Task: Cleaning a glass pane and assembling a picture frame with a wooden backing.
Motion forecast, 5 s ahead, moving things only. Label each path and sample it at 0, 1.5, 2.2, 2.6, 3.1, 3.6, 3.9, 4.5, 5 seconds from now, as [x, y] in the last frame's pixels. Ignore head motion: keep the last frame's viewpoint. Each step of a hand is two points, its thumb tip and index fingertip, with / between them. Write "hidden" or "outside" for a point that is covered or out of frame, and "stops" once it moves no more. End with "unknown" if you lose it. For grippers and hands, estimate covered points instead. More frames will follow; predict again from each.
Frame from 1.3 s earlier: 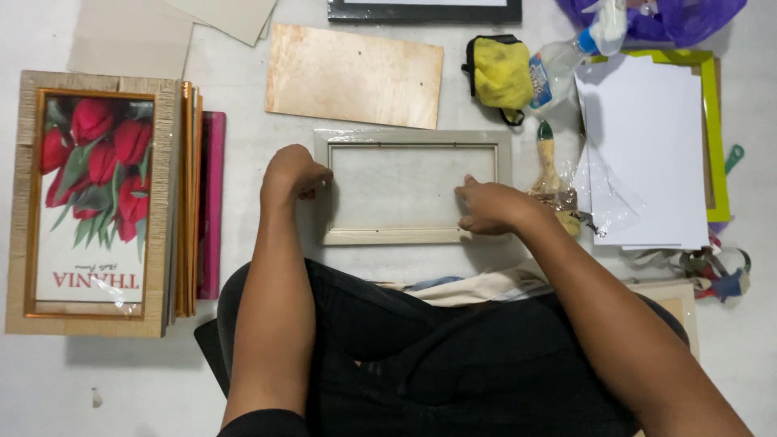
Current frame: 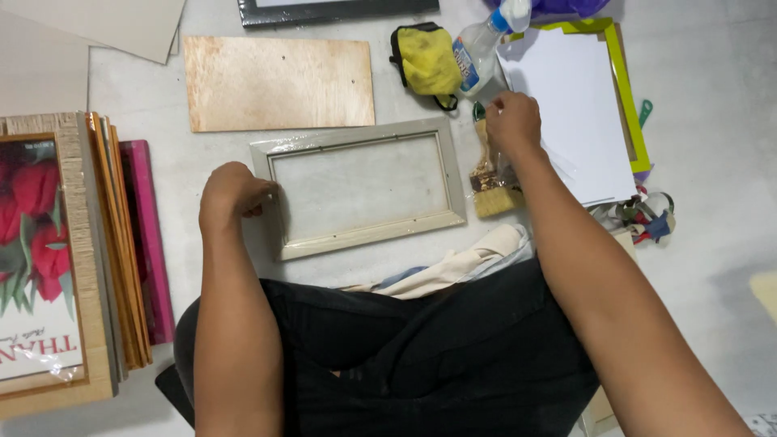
wide paintbrush with green-tipped wooden handle: [489, 170] [579, 65] [358, 187] [307, 198] [334, 199] [333, 197] [431, 184] [430, 186] [417, 172]
beige picture frame with glass pane: [358, 188] [357, 182] [360, 194] [353, 194] [366, 192] [374, 186] stops
left hand: [272, 189]/[259, 206] [272, 187]/[260, 196] [273, 154]/[249, 159] [268, 152]/[249, 159] [274, 153]/[255, 160] [280, 148]/[262, 157] [279, 146]/[263, 161] [278, 144]/[263, 158] [283, 141]/[268, 160]
right hand: [493, 109]/[494, 107] [636, 23]/[660, 49] [352, 200]/[343, 177] [314, 208]/[289, 191] [340, 225]/[324, 195] [320, 213]/[319, 192] [411, 194]/[421, 171] [417, 190]/[423, 161] [401, 175]/[411, 197]

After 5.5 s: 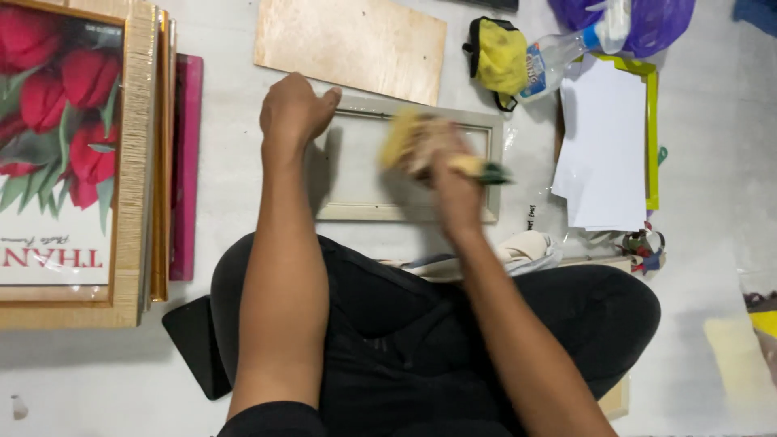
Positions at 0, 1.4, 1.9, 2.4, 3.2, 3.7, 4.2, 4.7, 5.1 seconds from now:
wide paintbrush with green-tipped wooden handle: [435, 155] [379, 167] [377, 143] [482, 160] [464, 172] [475, 175] [460, 180] [442, 170] [390, 163]
right hand: [436, 151]/[453, 124] [380, 165]/[367, 146] [373, 139]/[365, 124] [480, 168]/[477, 146] [457, 181]/[451, 172] [490, 198]/[484, 190] [456, 199]/[456, 192] [442, 178]/[440, 171] [403, 173]/[396, 160]

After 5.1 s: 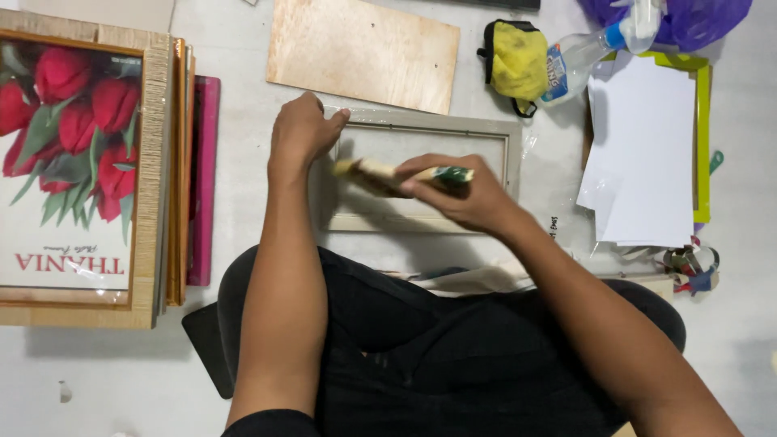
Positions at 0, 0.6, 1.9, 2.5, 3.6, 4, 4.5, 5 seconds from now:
wide paintbrush with green-tipped wooden handle: [395, 177] [400, 155] [449, 165] [497, 178] [434, 158] [450, 169] [461, 179] [435, 189]
left hand: [344, 118]/[320, 120] [342, 117]/[321, 122] [335, 119]/[311, 118] [335, 118]/[311, 116] [329, 116]/[308, 114] [345, 123]/[307, 97] [457, 207]/[448, 184] [452, 195]/[431, 199]
right hand: [407, 187]/[401, 174] [417, 151]/[414, 145] [453, 163]/[454, 158] [483, 175]/[500, 177] [441, 156]/[439, 151] [452, 161]/[458, 161] [463, 195]/[476, 186] [509, 149]/[517, 132]

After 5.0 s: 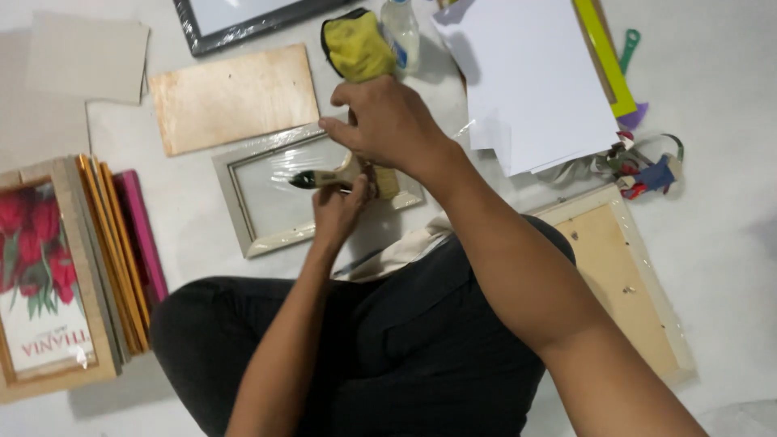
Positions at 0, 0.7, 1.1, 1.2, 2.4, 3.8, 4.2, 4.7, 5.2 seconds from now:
wide paintbrush with green-tipped wooden handle: [350, 180] [336, 177] [258, 195] [236, 193] [326, 147] [200, 170] [221, 188] [195, 157] [342, 151]
left hand: [362, 181]/[357, 190] [351, 184]/[348, 180] [265, 196]/[268, 215] [241, 188]/[242, 196] [350, 151]/[348, 170] [213, 178]/[209, 193] [230, 196]/[223, 207] [211, 165]/[207, 177] [356, 163]/[353, 177]
right hand: [327, 124]/[341, 105] [344, 113]/[352, 98] [346, 111]/[352, 98] [346, 110]/[351, 99] [363, 123]/[358, 110] stops

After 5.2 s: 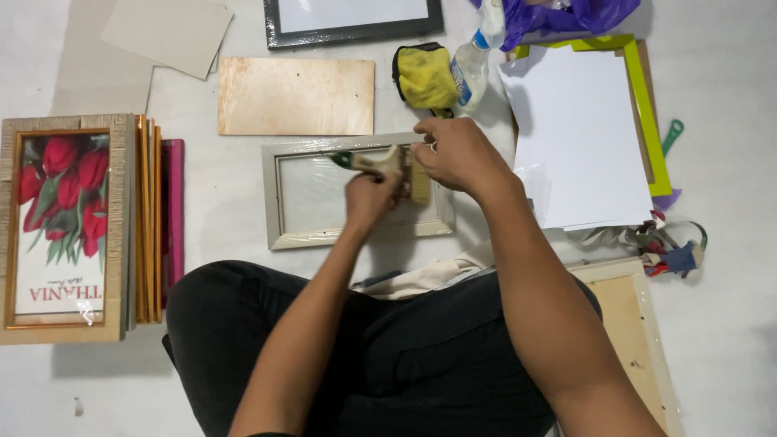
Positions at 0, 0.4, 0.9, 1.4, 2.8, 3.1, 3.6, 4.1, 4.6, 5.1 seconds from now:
wide paintbrush with green-tipped wooden handle: [388, 168] [320, 159] [314, 187] [282, 186] [212, 200] [226, 186] stops
left hand: [401, 181]/[393, 194] [324, 168]/[327, 171] [318, 205]/[317, 210] [281, 203]/[272, 210] [250, 173]/[224, 163] [299, 179]/[273, 168] [294, 172]/[275, 169] [290, 170]/[278, 171] [290, 174]/[277, 172] [303, 165]/[274, 157]
right hand: [420, 147]/[418, 131] [415, 144]/[414, 129] [421, 145]/[420, 129] [420, 148]/[419, 135] [407, 187]/[409, 173] [407, 199]/[406, 168] [390, 214]/[393, 161] [408, 167]/[422, 142] [387, 208]/[407, 153] [382, 212]/[392, 149]

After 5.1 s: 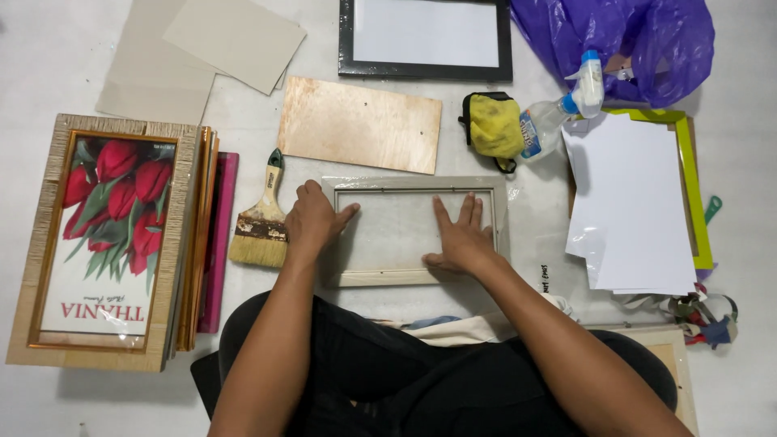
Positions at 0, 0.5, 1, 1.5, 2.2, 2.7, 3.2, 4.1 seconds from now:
left hand: [352, 207]/[319, 194] [361, 202]/[323, 193] [348, 195]/[320, 195] [385, 227]/[342, 197] [345, 183]/[339, 187] [269, 94]/[255, 113] [264, 100]/[257, 110] [279, 93]/[253, 109]
right hand: [425, 260]/[439, 198] [408, 261]/[436, 201] [408, 262]/[435, 202] [412, 261]/[437, 201] [420, 261]/[436, 204] [424, 268]/[442, 211] stops

